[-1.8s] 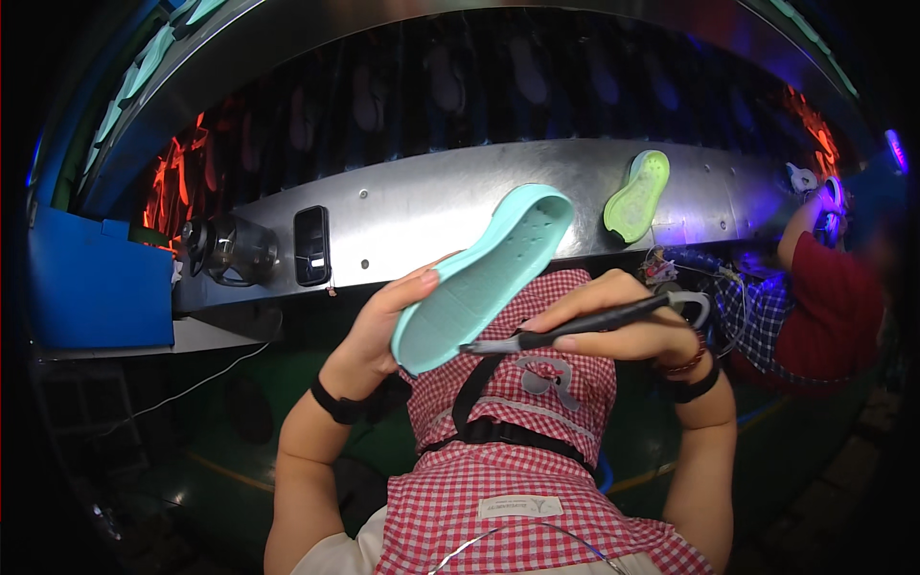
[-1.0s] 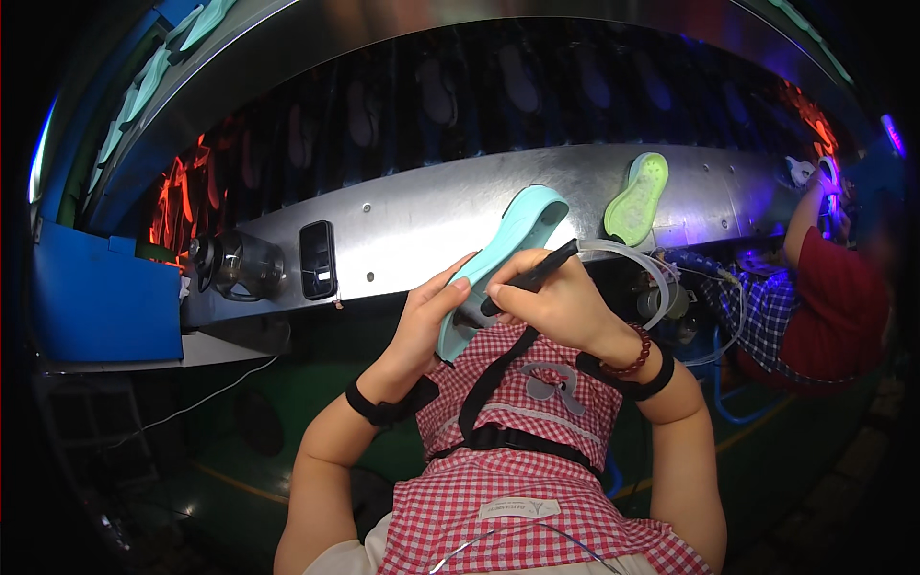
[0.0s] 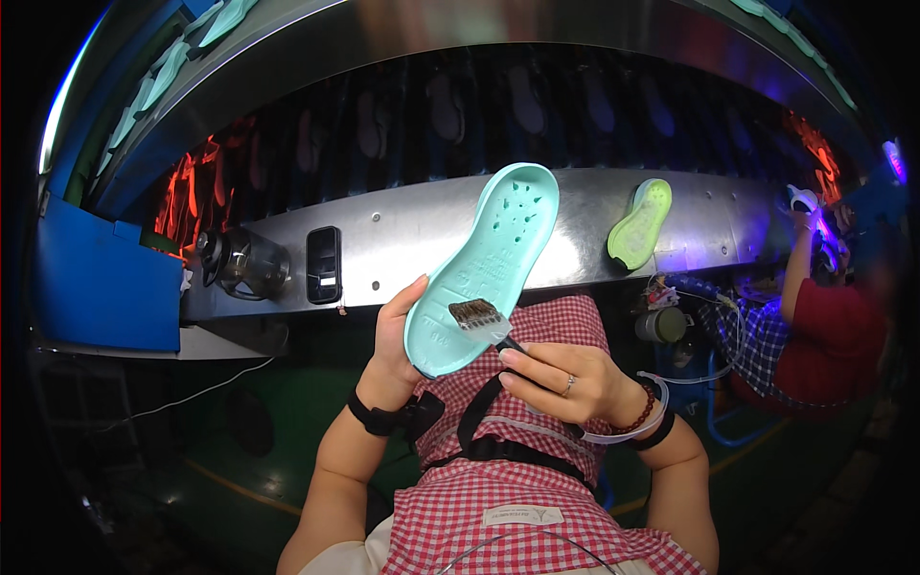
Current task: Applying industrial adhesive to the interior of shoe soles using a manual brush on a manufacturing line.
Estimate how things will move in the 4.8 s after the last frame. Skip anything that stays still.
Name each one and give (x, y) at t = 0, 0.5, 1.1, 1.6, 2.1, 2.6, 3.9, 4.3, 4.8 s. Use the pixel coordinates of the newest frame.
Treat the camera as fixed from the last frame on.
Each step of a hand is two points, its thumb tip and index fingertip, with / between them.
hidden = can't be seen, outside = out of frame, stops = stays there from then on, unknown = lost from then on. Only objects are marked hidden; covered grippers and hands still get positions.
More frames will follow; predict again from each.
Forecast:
black-handled glue brush with tube: (506, 344) (529, 330) (515, 340) (534, 302) (510, 274) (622, 258) (659, 242) (670, 247) (664, 253)
turquoise shoe sole: (483, 270) (496, 275) (500, 286) (486, 289) (479, 292) (457, 251) (263, 6) stops
left hand: (419, 275)/(470, 268) (436, 284)/(483, 276) (443, 290)/(488, 283) (438, 292)/(483, 287) (455, 288)/(483, 274) (391, 265)/(431, 236) outside outside outside
right hand: (529, 385)/(512, 374) (547, 343)/(533, 322) (532, 356)/(522, 342) (544, 331)/(536, 314) (506, 290)/(508, 263) (673, 265)/(637, 246) (653, 272)/(656, 257) (660, 274)/(666, 260) (664, 266)/(674, 254)

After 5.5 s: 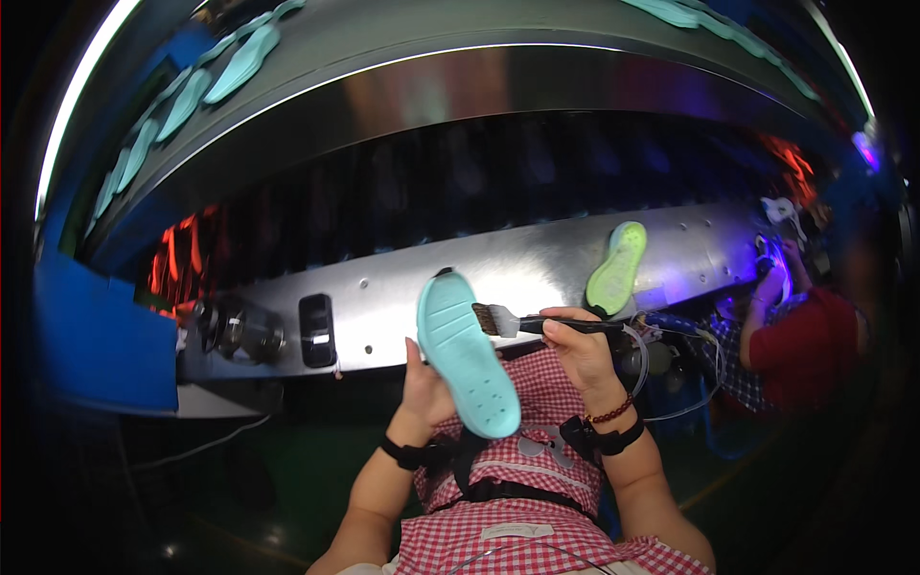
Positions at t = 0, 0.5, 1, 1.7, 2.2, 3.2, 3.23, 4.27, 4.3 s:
black-handled glue brush with tube: (538, 325) (493, 318) (512, 380) (501, 380) (508, 393) (529, 450) (527, 443) (490, 382) (484, 392)
turquoise shoe sole: (467, 354) (475, 367) (452, 367) (408, 341) (380, 341) (497, 391) (494, 390) (451, 367) (442, 363)
left hand: (406, 336)/(477, 329) (420, 346)/(478, 329) (388, 346)/(452, 329) (336, 352)/(394, 302) (301, 353)/(369, 291) (460, 387)/(491, 381) (455, 385)/(489, 380) (377, 344)/(449, 317) (374, 346)/(443, 317)
right hand: (549, 324)/(541, 311) (493, 319)/(489, 307) (517, 386)/(505, 372) (510, 388)/(500, 365) (526, 404)/(513, 388) (549, 458)/(531, 452) (549, 452)/(531, 445) (498, 391)/(492, 374) (491, 400)/(485, 383)

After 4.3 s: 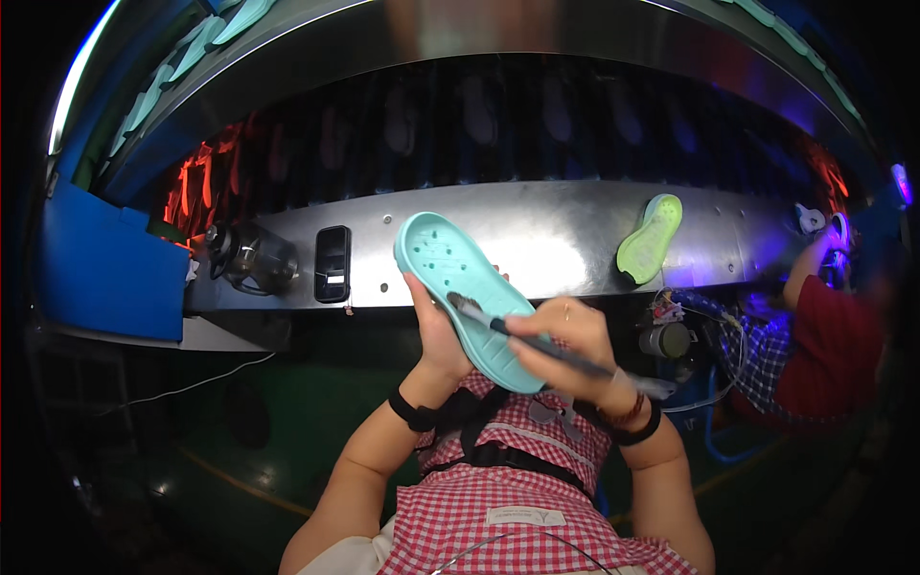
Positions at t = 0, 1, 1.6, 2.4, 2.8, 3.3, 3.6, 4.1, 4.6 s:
black-handled glue brush with tube: (515, 333) (539, 366) (533, 342) (536, 354) (567, 381) (585, 336) (544, 324) (568, 272) (567, 258)
turquoise shoe sole: (470, 302) (425, 268) (478, 227) (537, 257) (536, 330) (518, 312) (530, 286) (512, 260) (506, 257)
left hand: (399, 275)/(477, 253) (329, 263)/(424, 215) (407, 272)/(488, 245) (453, 254)/(514, 258) (507, 298)/(524, 318) (482, 298)/(499, 312) (480, 283)/(512, 285) (472, 269)/(503, 266) (466, 271)/(501, 267)
right hand: (521, 345)/(518, 323) (552, 387)/(540, 363) (548, 362)/(535, 340) (558, 373)/(543, 348) (580, 393)/(558, 381) (601, 356)/(584, 341) (554, 335)/(540, 316) (577, 273)/(567, 264) (566, 264)/(561, 248)

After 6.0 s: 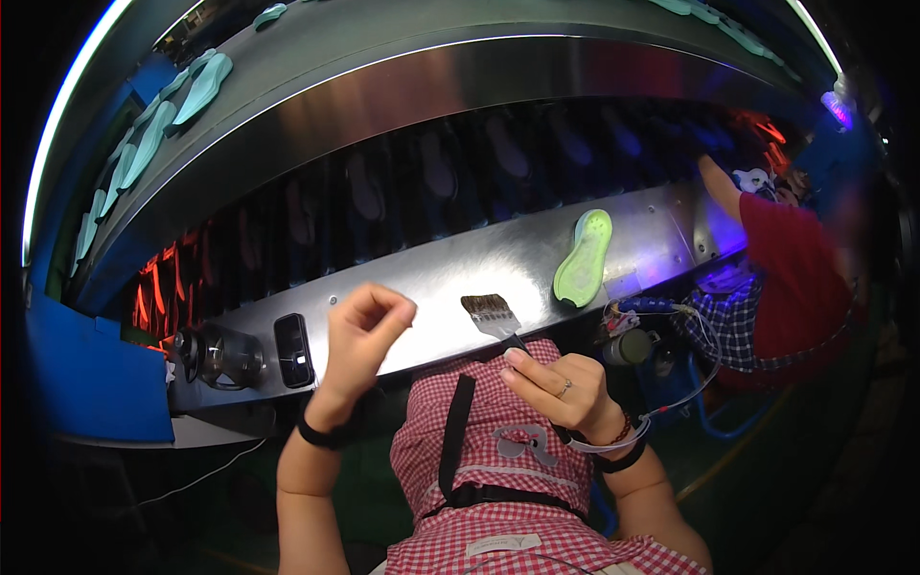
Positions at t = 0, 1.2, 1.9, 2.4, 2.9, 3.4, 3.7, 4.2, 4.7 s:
black-handled glue brush with tube: (516, 345) (483, 372) (488, 354) (478, 362) (481, 367) (469, 368) (481, 347) (477, 359) (471, 362)
left hand: (409, 311)/(406, 311) (448, 360)/(462, 346) (403, 349)/(408, 345) (455, 353)/(453, 344) (449, 363)/(458, 346) (438, 368)/(441, 360) (422, 385)/(425, 376) (431, 357)/(420, 355) (444, 359)/(456, 342)
right hand: (524, 377)/(515, 370) (504, 399)/(493, 392) (511, 382)/(501, 378) (504, 390)/(494, 385) (503, 393)/(493, 386) (497, 395)/(487, 390) (505, 378)/(495, 371) (507, 386)/(493, 381) (501, 392)/(491, 385)

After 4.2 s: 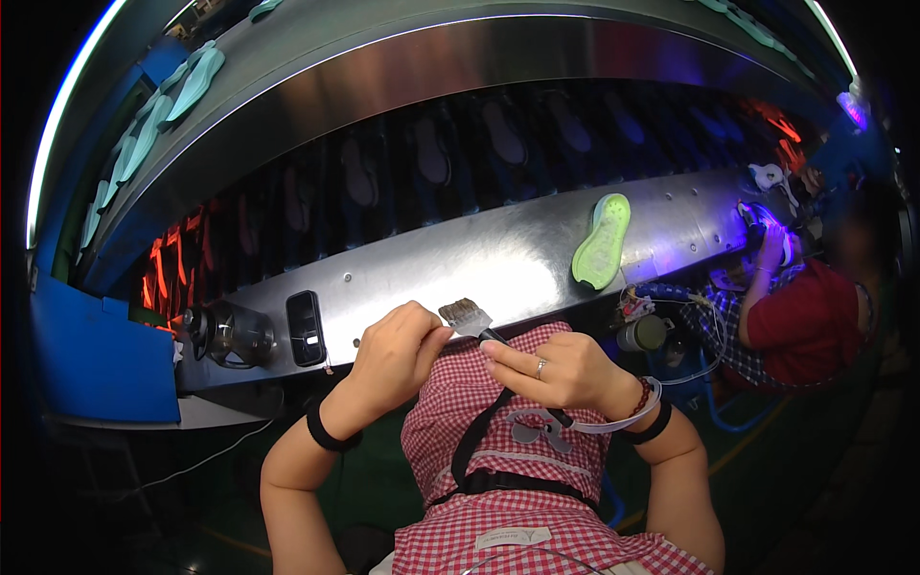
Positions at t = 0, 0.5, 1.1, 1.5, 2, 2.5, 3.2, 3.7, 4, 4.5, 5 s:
left hand: (444, 335)/(433, 333) (458, 337)/(471, 321) (450, 338)/(451, 327) (441, 335)/(453, 322) (454, 337)/(465, 324) (447, 338)/(450, 327) (434, 325)/(430, 319) (461, 326)/(464, 315) (455, 329)/(458, 319) (458, 326)/(461, 317) (454, 333)/(467, 320)

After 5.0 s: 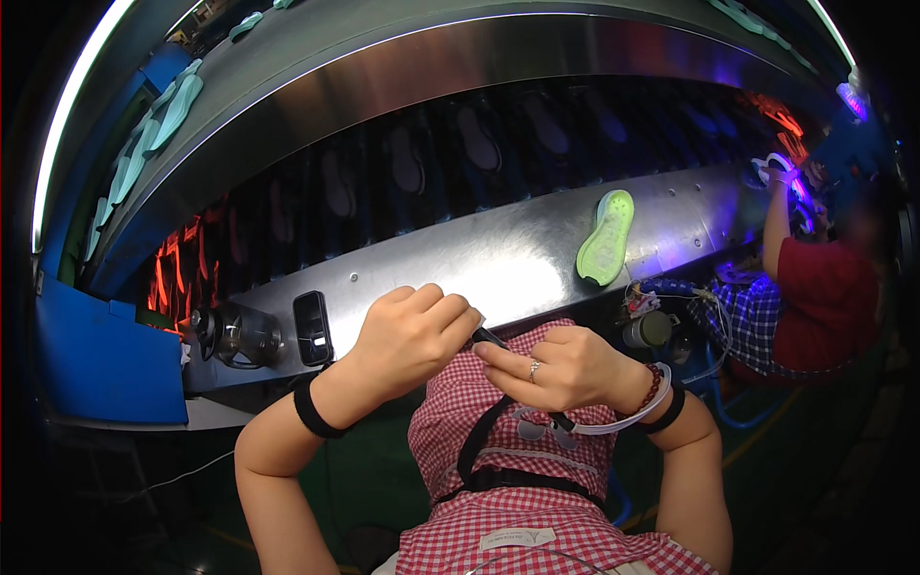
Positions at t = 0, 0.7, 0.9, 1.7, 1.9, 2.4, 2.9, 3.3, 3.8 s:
left hand: (456, 330)/(469, 317) (432, 352)/(440, 335) (417, 352)/(423, 335) (458, 328)/(458, 319) (459, 328)/(456, 319) (420, 335)/(417, 329) (427, 331)/(425, 323) (443, 332)/(466, 310) (448, 329)/(451, 317)

